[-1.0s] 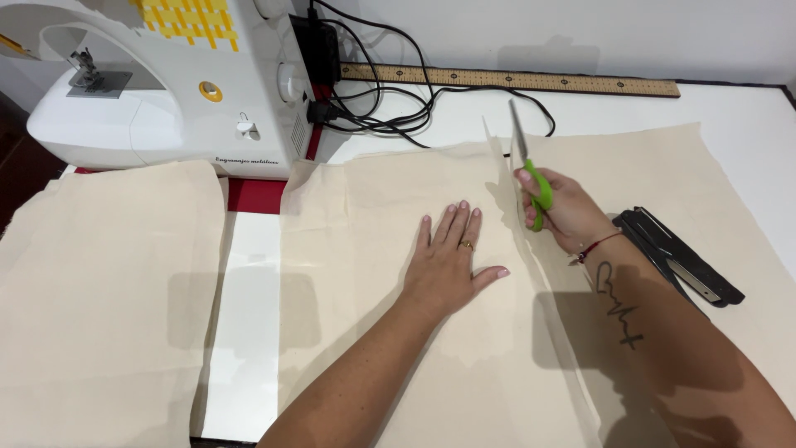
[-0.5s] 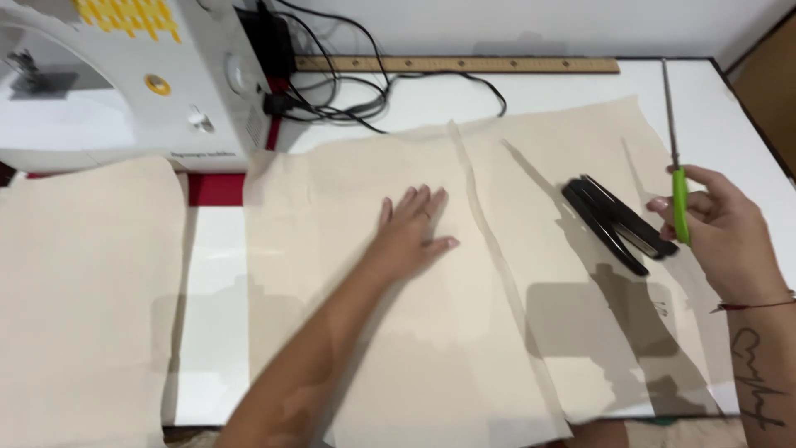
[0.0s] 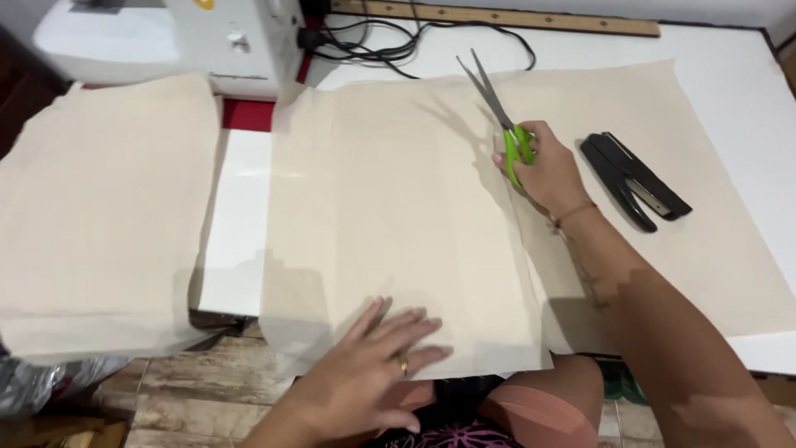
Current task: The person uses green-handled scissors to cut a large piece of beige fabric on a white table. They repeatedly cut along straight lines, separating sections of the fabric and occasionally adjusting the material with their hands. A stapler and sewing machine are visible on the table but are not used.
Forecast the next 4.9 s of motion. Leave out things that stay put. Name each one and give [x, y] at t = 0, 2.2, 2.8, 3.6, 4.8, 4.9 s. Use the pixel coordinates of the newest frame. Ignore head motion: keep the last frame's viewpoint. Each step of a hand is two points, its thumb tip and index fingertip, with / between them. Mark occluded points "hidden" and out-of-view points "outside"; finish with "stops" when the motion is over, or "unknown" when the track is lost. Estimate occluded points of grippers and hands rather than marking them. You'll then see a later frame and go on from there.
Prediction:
green-handled scissors: [510, 129] [578, 208] [462, 276] outside stops
black stapler: [632, 179] [545, 201] [434, 259] stops
beige fabric piece: [429, 227] [469, 227] [467, 224] [456, 219] stops
left hand: [419, 431]/[452, 351] [393, 387]/[398, 389] [394, 403]/[407, 403] [394, 408]/[401, 417] [401, 412]/[403, 419] [401, 412]/[403, 419]
right hand: [493, 156]/[518, 132] [532, 257]/[552, 194] [467, 326]/[458, 273] outside/[443, 444] outside outside/[445, 446]

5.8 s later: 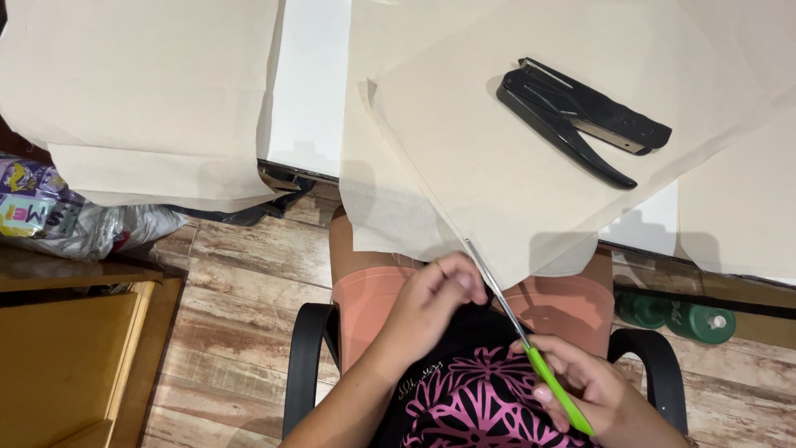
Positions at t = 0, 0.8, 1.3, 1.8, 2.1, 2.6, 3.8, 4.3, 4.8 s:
green-handled scissors: [527, 345] [568, 360] [507, 314] [514, 312] [505, 310] [503, 315] [491, 286] [480, 263] [471, 241]
left hand: [467, 277]/[481, 290] [476, 282]/[485, 294] [477, 288]/[483, 299] [479, 290]/[487, 300] [480, 290]/[481, 300] [478, 293]/[485, 302] [474, 298]/[476, 309] stops
right hand: [535, 388]/[513, 344] [595, 392]/[544, 362] [524, 353]/[489, 319] [532, 355]/[490, 320] [519, 352]/[486, 311] [509, 359]/[489, 317] [496, 327]/[478, 292] [485, 302]/[464, 268] [473, 275]/[455, 260]

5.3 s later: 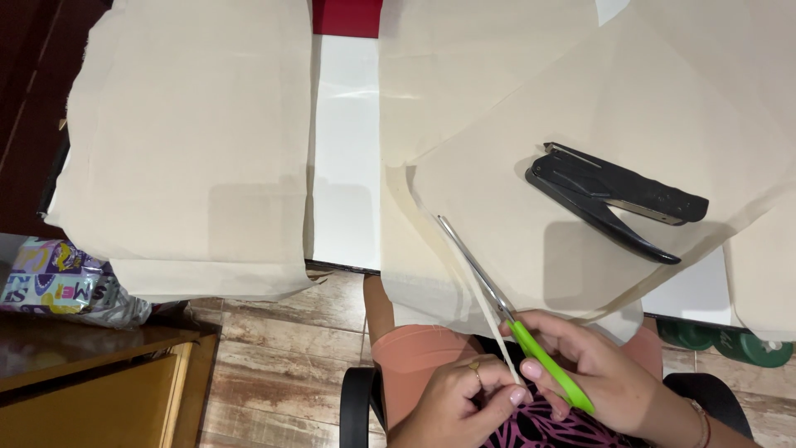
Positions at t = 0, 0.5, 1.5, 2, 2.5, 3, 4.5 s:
green-handled scissors: [514, 322] [493, 288] [497, 294] [499, 288] [481, 264] [481, 266] [469, 257]
left hand: [524, 389]/[519, 397] [527, 390]/[532, 395] [439, 229]/[429, 257] [439, 224]/[443, 236] [445, 226]/[444, 247] [446, 228]/[444, 252] [409, 190]/[404, 212]
right hand: [521, 363]/[497, 332] [504, 328]/[482, 295] [503, 337]/[478, 300] [505, 331]/[480, 298] [485, 299]/[464, 285] [488, 304]/[466, 281] [471, 291]/[456, 285]

